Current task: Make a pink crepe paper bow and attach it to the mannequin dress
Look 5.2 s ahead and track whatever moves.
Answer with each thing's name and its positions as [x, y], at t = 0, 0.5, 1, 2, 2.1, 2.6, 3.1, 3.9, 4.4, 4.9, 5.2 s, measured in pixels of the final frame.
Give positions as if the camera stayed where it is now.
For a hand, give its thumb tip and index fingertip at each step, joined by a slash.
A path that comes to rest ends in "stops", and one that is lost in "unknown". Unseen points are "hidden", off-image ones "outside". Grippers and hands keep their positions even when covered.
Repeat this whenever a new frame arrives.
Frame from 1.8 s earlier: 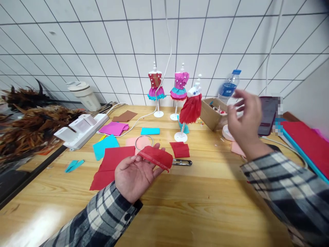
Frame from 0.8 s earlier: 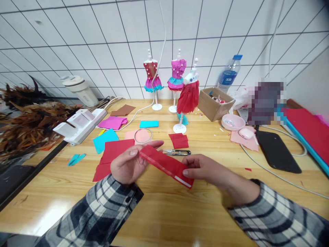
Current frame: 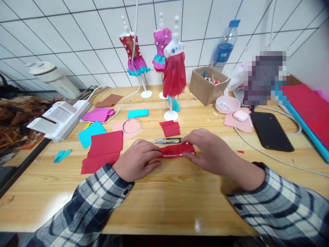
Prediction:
red crepe paper strip: [176, 150] [167, 151] [168, 152] [168, 149] [168, 148] [166, 148] [167, 149] [167, 148] [172, 146] stops
white tape backing strip: [184, 154] [184, 156] [185, 156] [188, 150] [190, 150] hidden hidden hidden hidden hidden hidden
left hand: [160, 163]/[164, 156] [152, 156]/[158, 145] [154, 158]/[155, 152] [151, 150]/[152, 150] [151, 150]/[152, 149] [151, 149]/[151, 148] [152, 149]/[151, 148] [153, 147]/[151, 148] [175, 175]/[175, 147] [180, 179]/[175, 148] [180, 179]/[175, 148]
right hand: [186, 153]/[183, 146] [181, 158]/[179, 154] [182, 158]/[178, 151] [185, 152]/[182, 151] [185, 151]/[184, 150] [182, 147]/[186, 150] stops

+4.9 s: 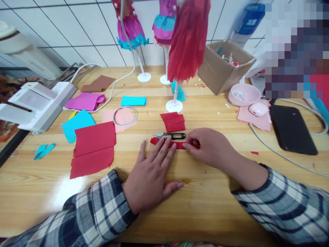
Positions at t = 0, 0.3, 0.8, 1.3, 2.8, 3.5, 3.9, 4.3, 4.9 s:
red crepe paper strip: [176, 145] [176, 145] [174, 145] [175, 146] [171, 146] [172, 145] [171, 146] [177, 145] [176, 155]
left hand: [184, 184]/[179, 147] [184, 184]/[179, 147] [183, 185]/[176, 147] [177, 178]/[171, 145] [167, 193]/[169, 157] [163, 185]/[163, 150] [166, 178]/[171, 153] [179, 180]/[180, 151] [166, 159]/[169, 160]
right hand: [186, 144]/[191, 148] [186, 144]/[191, 148] [182, 171]/[175, 149] [184, 167]/[177, 147] [186, 165]/[178, 147] [196, 149]/[193, 129] [191, 148]/[191, 147] [193, 147]/[193, 147] [194, 158]/[186, 157]

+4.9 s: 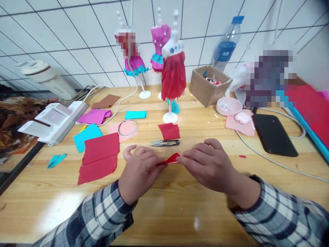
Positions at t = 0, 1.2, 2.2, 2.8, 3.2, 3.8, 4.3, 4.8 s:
red crepe paper strip: [171, 159] [174, 164] [160, 176] [176, 154] [179, 162] [177, 159] [179, 164] [180, 166]
left hand: [163, 163]/[166, 164] [168, 167]/[166, 175] [175, 162]/[182, 180] [175, 165]/[188, 166] [173, 170]/[175, 163] [172, 163]/[173, 165] [169, 160]/[173, 161] [173, 164]/[175, 165]
right hand: [186, 161]/[179, 160] [182, 160]/[181, 159] [186, 163]/[180, 144] [197, 154]/[197, 156] [190, 159]/[190, 161] [193, 160]/[189, 161] [185, 175]/[182, 157] [186, 171]/[184, 169]

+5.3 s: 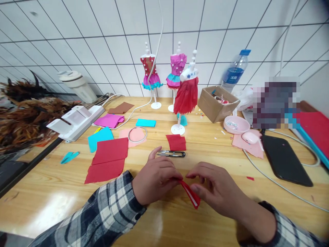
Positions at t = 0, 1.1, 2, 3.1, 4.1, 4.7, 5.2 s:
red crepe paper strip: [189, 191] [189, 187] [186, 175] [183, 167] stops
white tape backing strip: [192, 197] [192, 192] [190, 177] [183, 171] [183, 170] [184, 172] [184, 174]
left hand: [181, 180]/[182, 181] [180, 180]/[183, 185] [199, 196]/[196, 198] [183, 180]/[185, 186] [186, 180]/[188, 185] [183, 179]/[183, 185] [184, 178]/[185, 185]
right hand: [189, 186]/[188, 182] [192, 182]/[186, 182] [197, 175]/[189, 171] [192, 181]/[189, 179] [190, 177]/[188, 180] [188, 178]/[185, 180] [189, 178]/[185, 179]

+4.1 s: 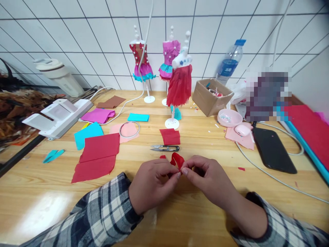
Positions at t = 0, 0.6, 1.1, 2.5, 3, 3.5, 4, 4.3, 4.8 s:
red crepe paper strip: [176, 161] [178, 158] [177, 159] [175, 160] [181, 165] [186, 167] [187, 170] [183, 169] [175, 164]
white tape backing strip: [177, 164] [177, 166] [177, 167] [178, 169] [184, 166] [193, 159] [193, 149] [224, 111] [212, 92]
left hand: [179, 173]/[182, 179] [176, 173]/[176, 179] [177, 172]/[178, 178] [175, 173]/[176, 181] [180, 179]/[182, 185] [180, 185]/[179, 191] [178, 190]/[179, 195] [173, 186]/[176, 190] [166, 178]/[171, 178]
right hand: [183, 170]/[181, 174] [182, 172]/[178, 174] [182, 171]/[179, 172] [184, 172]/[180, 173] [192, 167]/[192, 168] [199, 155]/[200, 157] [201, 144]/[203, 150] [235, 108]/[236, 114] [220, 87]/[216, 85]

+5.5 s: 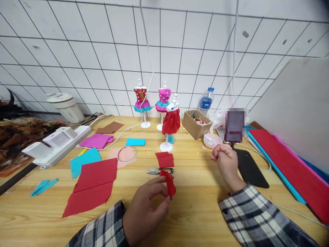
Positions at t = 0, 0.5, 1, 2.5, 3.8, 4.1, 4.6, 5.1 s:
red crepe paper strip: [170, 183] [167, 180] [170, 179] [157, 185] [151, 176] [160, 177] [163, 183] [169, 182]
left hand: [165, 198]/[168, 203] [164, 195]/[167, 200] [169, 199]/[176, 199] [157, 170]/[158, 176] [146, 162]/[146, 168] [145, 164]/[132, 142] [162, 187]/[164, 190] [169, 190]/[165, 197]
right hand: [217, 153]/[215, 156] [189, 169]/[188, 166] [178, 179]/[169, 184] [163, 203]/[165, 212] [166, 199]/[166, 206] [172, 189]/[172, 196] [178, 177]/[175, 178] [177, 177]/[177, 178]

